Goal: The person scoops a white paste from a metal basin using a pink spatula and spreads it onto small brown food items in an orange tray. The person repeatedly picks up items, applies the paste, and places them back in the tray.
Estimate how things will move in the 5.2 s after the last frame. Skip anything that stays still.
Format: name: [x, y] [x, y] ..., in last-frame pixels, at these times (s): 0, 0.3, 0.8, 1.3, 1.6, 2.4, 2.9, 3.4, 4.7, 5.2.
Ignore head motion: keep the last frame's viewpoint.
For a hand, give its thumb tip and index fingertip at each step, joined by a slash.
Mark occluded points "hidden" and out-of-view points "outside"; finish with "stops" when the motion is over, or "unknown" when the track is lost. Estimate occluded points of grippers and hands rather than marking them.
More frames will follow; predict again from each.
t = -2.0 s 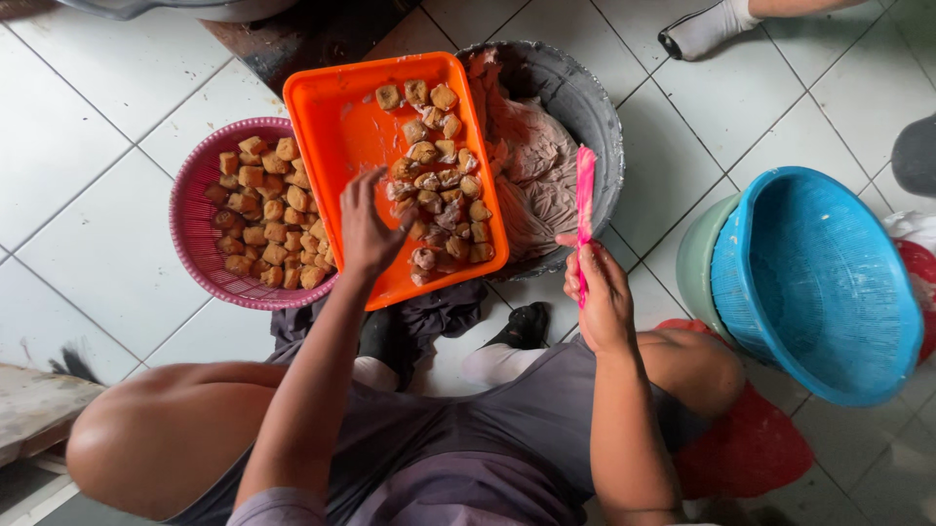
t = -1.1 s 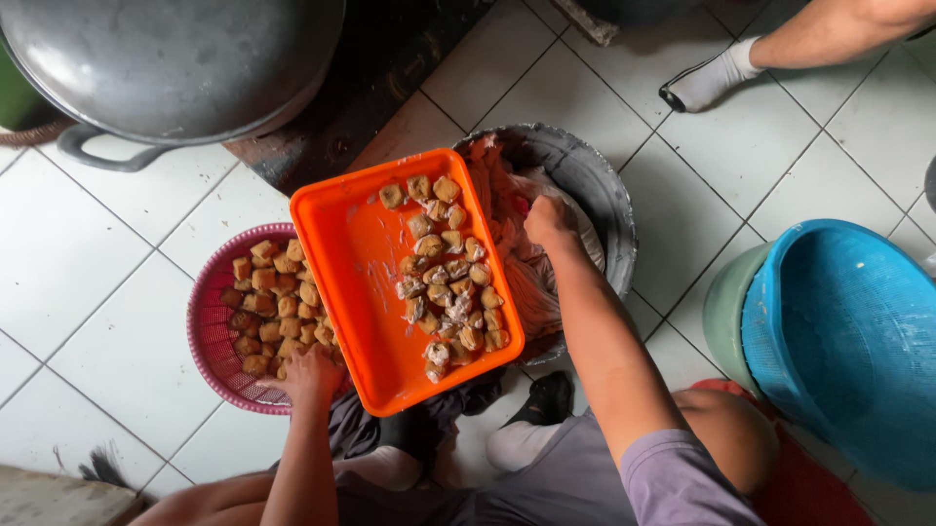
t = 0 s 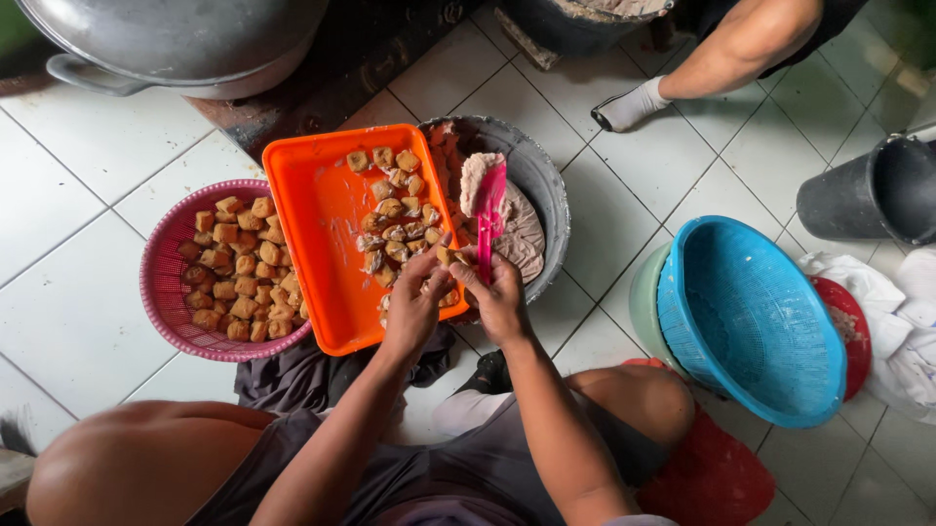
pink spatula: [488, 216] [490, 233] [503, 234] [456, 263] [496, 275] [488, 283] [478, 259] [461, 259] [529, 203] [475, 209]
fried tofu cube: [445, 257] [457, 273] [459, 278] [435, 258] [430, 251] [425, 269] [420, 253] [416, 240] hidden hidden
left hand: [445, 266]/[447, 235] [448, 271]/[449, 262] [443, 272]/[455, 274] [428, 263]/[443, 246] [417, 260]/[435, 236] [433, 279]/[428, 257] [431, 266]/[416, 242] [431, 254]/[417, 233] [271, 271]/[237, 260] [289, 317]/[280, 313]
right hand: [456, 269]/[458, 258] [464, 280]/[463, 276] [478, 279]/[475, 277] [470, 303]/[456, 297] [508, 303]/[499, 295] [508, 306]/[510, 292] [492, 299]/[480, 300] [481, 280]/[468, 280] [529, 232]/[522, 227] [485, 217]/[488, 219]

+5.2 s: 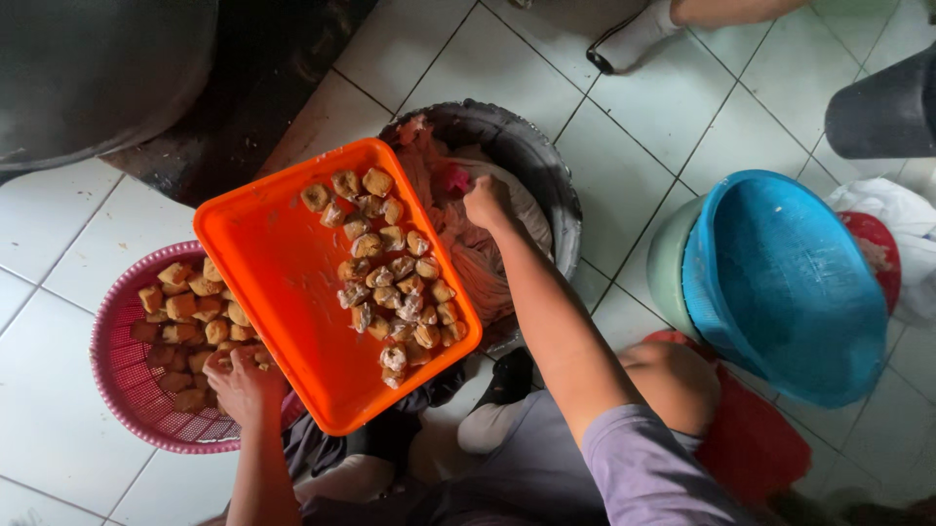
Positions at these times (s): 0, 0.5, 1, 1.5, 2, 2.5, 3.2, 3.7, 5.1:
pink spatula: [458, 181] [441, 189] [442, 161] [502, 201] [483, 293] [506, 277] [513, 345] [505, 352] [523, 296]
fried tofu cube: hidden hidden hidden hidden [446, 301] [466, 313] [450, 302] [431, 306] [332, 210]
left hand: [268, 356]/[256, 353] [266, 360]/[259, 356] [276, 366]/[256, 363] [258, 336]/[243, 340] [436, 342]/[445, 327] [459, 353]/[465, 341] [434, 353]/[444, 337] [451, 358]/[429, 328] [230, 307]/[197, 301]
right hand: [471, 191]/[475, 191] [456, 196]/[450, 193] [458, 185]/[443, 186] [500, 246]/[498, 250] [446, 357]/[458, 338] [486, 331]/[483, 328] [528, 362]/[518, 336] [529, 368]/[538, 352] [532, 323]/[502, 324]

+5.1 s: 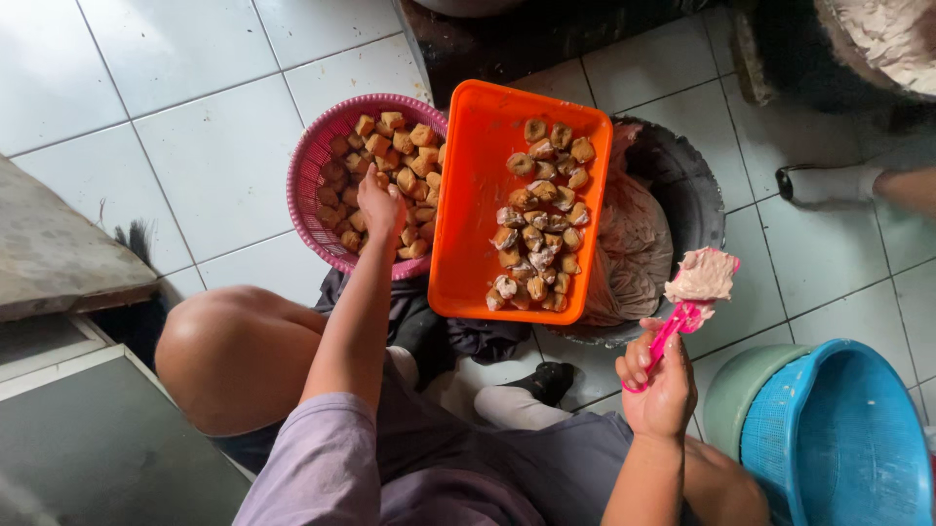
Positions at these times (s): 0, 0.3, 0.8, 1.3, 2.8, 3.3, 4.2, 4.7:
pink spatula: [684, 310] [682, 303] [636, 290] [672, 282] [676, 339] [668, 351] [656, 335] [673, 333]
fried tofu cube: hidden hidden [411, 175] [608, 325] [650, 320] [653, 280] [514, 236] [517, 130]
left hand: [390, 185]/[370, 165] [390, 166]/[373, 163] [429, 169]/[415, 165] [624, 326]/[621, 310] [659, 343]/[660, 290] [630, 302]/[683, 262] [530, 236]/[517, 221] [430, 167]/[406, 150]
right hand: [677, 336]/[647, 322] [673, 327]/[645, 314] [612, 316]/[601, 310] [621, 315]/[629, 301] [680, 371]/[685, 352] [683, 385]/[679, 368] [652, 362]/[624, 352] [664, 356]/[631, 352]

